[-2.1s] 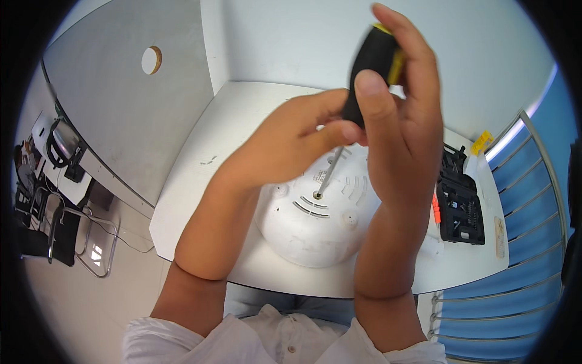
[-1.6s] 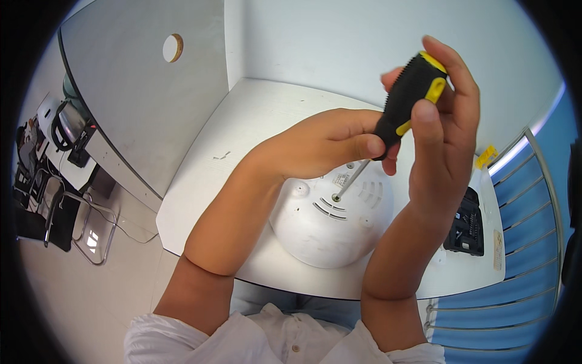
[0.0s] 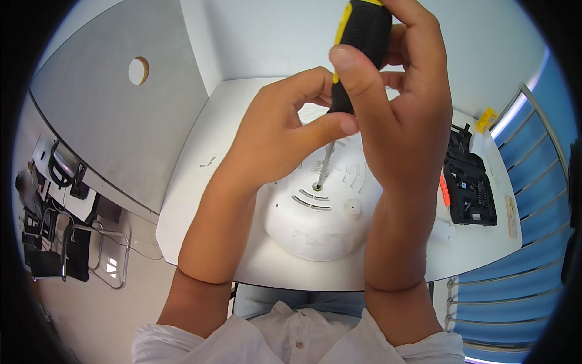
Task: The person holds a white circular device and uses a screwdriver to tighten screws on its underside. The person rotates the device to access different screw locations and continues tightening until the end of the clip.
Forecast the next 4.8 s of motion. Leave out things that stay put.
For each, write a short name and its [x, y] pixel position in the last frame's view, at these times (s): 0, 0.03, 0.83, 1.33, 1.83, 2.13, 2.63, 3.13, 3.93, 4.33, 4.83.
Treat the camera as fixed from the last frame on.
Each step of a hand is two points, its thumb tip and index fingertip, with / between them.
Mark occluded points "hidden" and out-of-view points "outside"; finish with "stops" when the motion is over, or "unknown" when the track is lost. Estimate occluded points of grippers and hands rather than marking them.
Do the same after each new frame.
black and yellow screwdriver: [350, 80] [351, 79] [356, 82] [359, 102] [370, 97] [368, 107] [442, 112] [454, 115] [463, 91] [465, 90] [448, 86]
left hand: [361, 123]/[347, 103] [359, 123]/[346, 104] [361, 124]/[365, 105] [347, 119]/[365, 135] [358, 119]/[376, 125] [315, 100]/[331, 100] [201, 168]/[205, 161] [208, 140]/[207, 142] [262, 67]/[279, 74] [256, 66]/[278, 73] [250, 65]/[266, 74]
right hand: [346, 73]/[368, 6] [344, 72]/[366, 5] [349, 71]/[376, 6] [367, 79]/[399, 9] [372, 65]/[387, 1] [365, 58]/[404, 9] [505, 75]/[520, 55] [528, 89]/[533, 61] [543, 123]/[544, 101] [548, 130]/[546, 104] [548, 136]/[546, 110]

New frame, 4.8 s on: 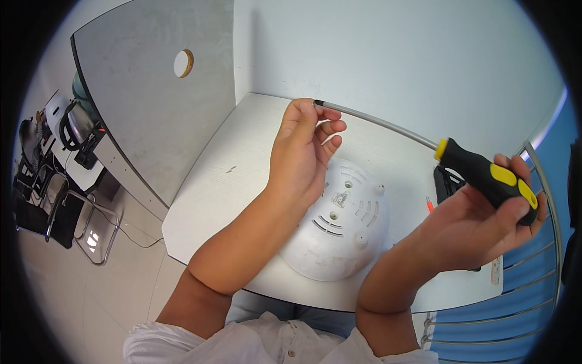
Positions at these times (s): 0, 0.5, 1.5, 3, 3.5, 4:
black and yellow screwdriver: [459, 159] [471, 167] [487, 157] [485, 231] [452, 159] [363, 160]
white round electric pot with handle: [333, 219] [333, 219] [333, 219] [309, 156] [300, 158] [295, 164]
small metal screw: hidden [323, 113] [355, 79] [403, 211] [368, 198] hidden
left hand: [306, 100]/[318, 111] [310, 100]/[320, 122] [278, 101]/[302, 97] [368, 270]/[378, 265] [344, 260]/[348, 252] [350, 277]/[346, 272]
right hand: [522, 205]/[530, 183] [529, 211]/[535, 185] [536, 200]/[535, 172] [518, 239]/[525, 224] [502, 156]/[506, 113] [387, 130]/[400, 85]

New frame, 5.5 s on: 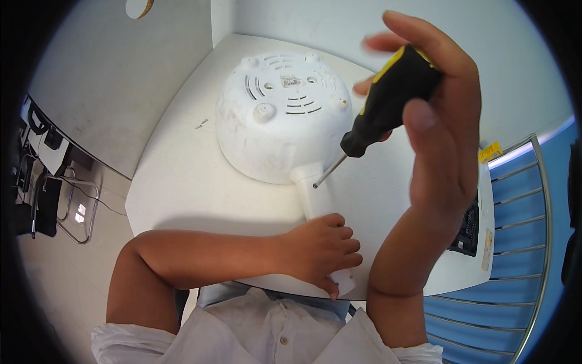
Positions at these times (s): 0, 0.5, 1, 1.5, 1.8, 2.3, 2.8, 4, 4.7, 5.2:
black and yellow screwdriver: [368, 126] [376, 131] [395, 130] [387, 143] [387, 145] [379, 139] [375, 139] [390, 137] [386, 139] [386, 142]
left hand: [333, 295]/[347, 260] [343, 213]/[325, 188] [377, 156]/[364, 112] [378, 146]/[392, 116] [373, 152]/[389, 129] [369, 143]/[380, 120] [372, 147]/[385, 118] [376, 137]/[371, 81] [398, 152]/[387, 87] [403, 157]/[388, 108]
right hand: [403, 113]/[405, 12] [366, 106]/[384, 45] [387, 102]/[410, 51] [397, 110]/[420, 79] [437, 132]/[425, 58] [427, 107]/[417, 45] [450, 120]/[434, 52] [386, 130]/[412, 96] [391, 107]/[412, 65] [385, 121]/[407, 74]

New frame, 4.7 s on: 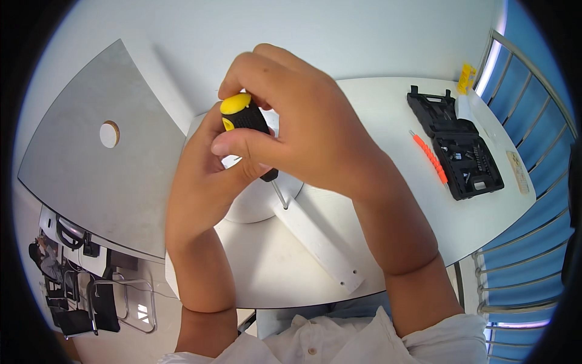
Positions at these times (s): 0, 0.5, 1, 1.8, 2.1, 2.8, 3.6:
left hand: [272, 156]/[257, 112] [271, 158]/[255, 130] [270, 158]/[253, 129] [260, 157]/[254, 124] [276, 158]/[262, 130] [271, 164]/[260, 135] [272, 161]/[270, 133]
right hand: [232, 136]/[233, 97] [242, 145]/[236, 104] [231, 143]/[240, 100] [236, 127]/[226, 88] [230, 136]/[254, 86] [233, 133]/[232, 96] [225, 128]/[226, 85]

